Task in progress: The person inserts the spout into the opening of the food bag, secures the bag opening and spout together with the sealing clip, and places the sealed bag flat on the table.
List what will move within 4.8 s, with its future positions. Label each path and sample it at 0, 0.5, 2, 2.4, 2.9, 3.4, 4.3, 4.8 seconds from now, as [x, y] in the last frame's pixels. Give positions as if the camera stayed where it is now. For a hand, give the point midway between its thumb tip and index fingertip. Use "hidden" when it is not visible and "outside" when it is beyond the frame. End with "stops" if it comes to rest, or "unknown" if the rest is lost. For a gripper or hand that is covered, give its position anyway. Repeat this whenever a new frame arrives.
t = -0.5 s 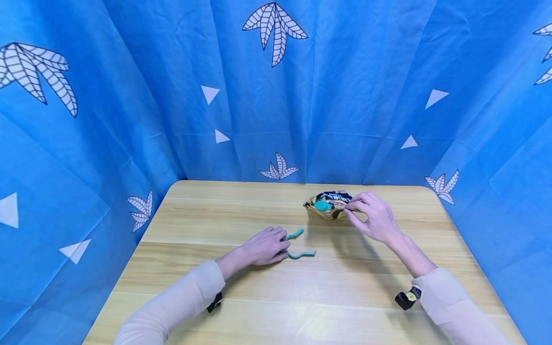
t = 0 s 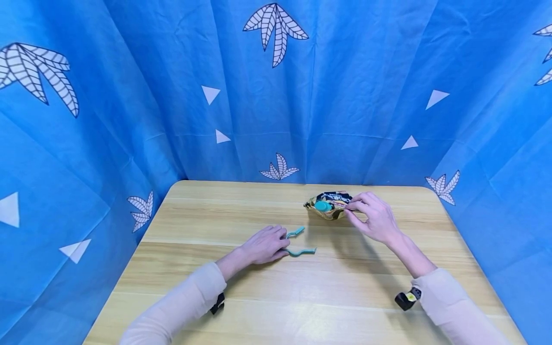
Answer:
teal sealing clip: [291, 244] [291, 240] [301, 220] [305, 217] [309, 213] [314, 208] [319, 205] [321, 204]
left hand: [282, 254] [282, 250] [288, 230] [290, 227] [294, 224] [296, 219] [300, 215] [304, 213]

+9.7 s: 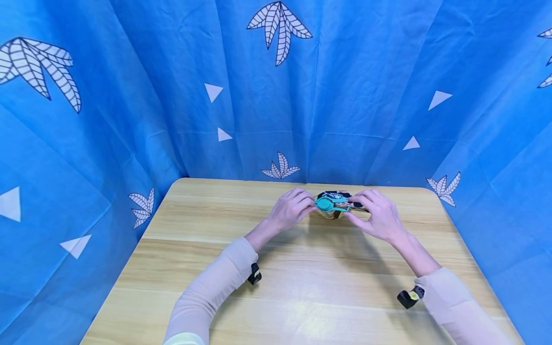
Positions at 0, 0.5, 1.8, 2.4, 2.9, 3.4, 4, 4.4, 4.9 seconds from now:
left hand: [312, 208] [312, 208] [312, 208] [316, 209] [321, 206] stops

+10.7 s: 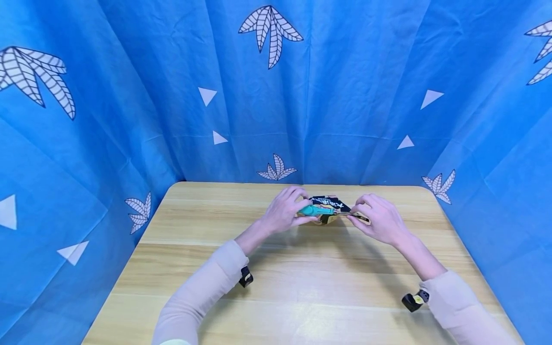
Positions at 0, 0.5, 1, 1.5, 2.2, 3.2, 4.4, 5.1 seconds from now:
black and gold snack bag: [329, 208] [325, 209] [320, 209] [319, 209] [319, 210] [315, 217] [313, 231] [311, 237]
teal sealing clip: [314, 211] [309, 210] [304, 211] [302, 211] [301, 211] [297, 206] [293, 208] [291, 211]
teal capped spout: [307, 210] [303, 210] [297, 211] [296, 210] [295, 210] [291, 204] [287, 205] [285, 207]
left hand: [310, 213] [305, 213] [301, 213] [297, 213] [293, 214] [288, 210] [285, 210] [282, 214]

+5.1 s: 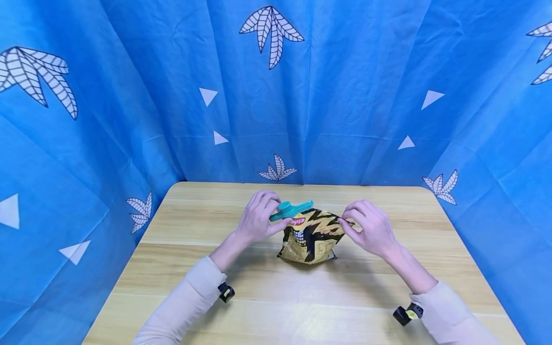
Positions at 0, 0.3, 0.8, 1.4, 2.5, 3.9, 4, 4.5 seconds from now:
black and gold snack bag: [311, 237] [312, 236] [311, 231] [311, 227] [311, 222] [311, 229] [311, 230] [311, 234]
teal sealing clip: [292, 211] [292, 209] [292, 203] [293, 197] [293, 190] [295, 194] [294, 196] [294, 201]
teal capped spout: [285, 207] [285, 205] [286, 199] [287, 193] [289, 186] [291, 191] [291, 193] [291, 197]
left hand: [282, 214] [283, 212] [283, 208] [283, 202] [283, 195] [285, 200] [285, 201] [285, 205]
right hand: [339, 219] [339, 216] [338, 210] [336, 204] [333, 197] [333, 202] [332, 203] [331, 207]

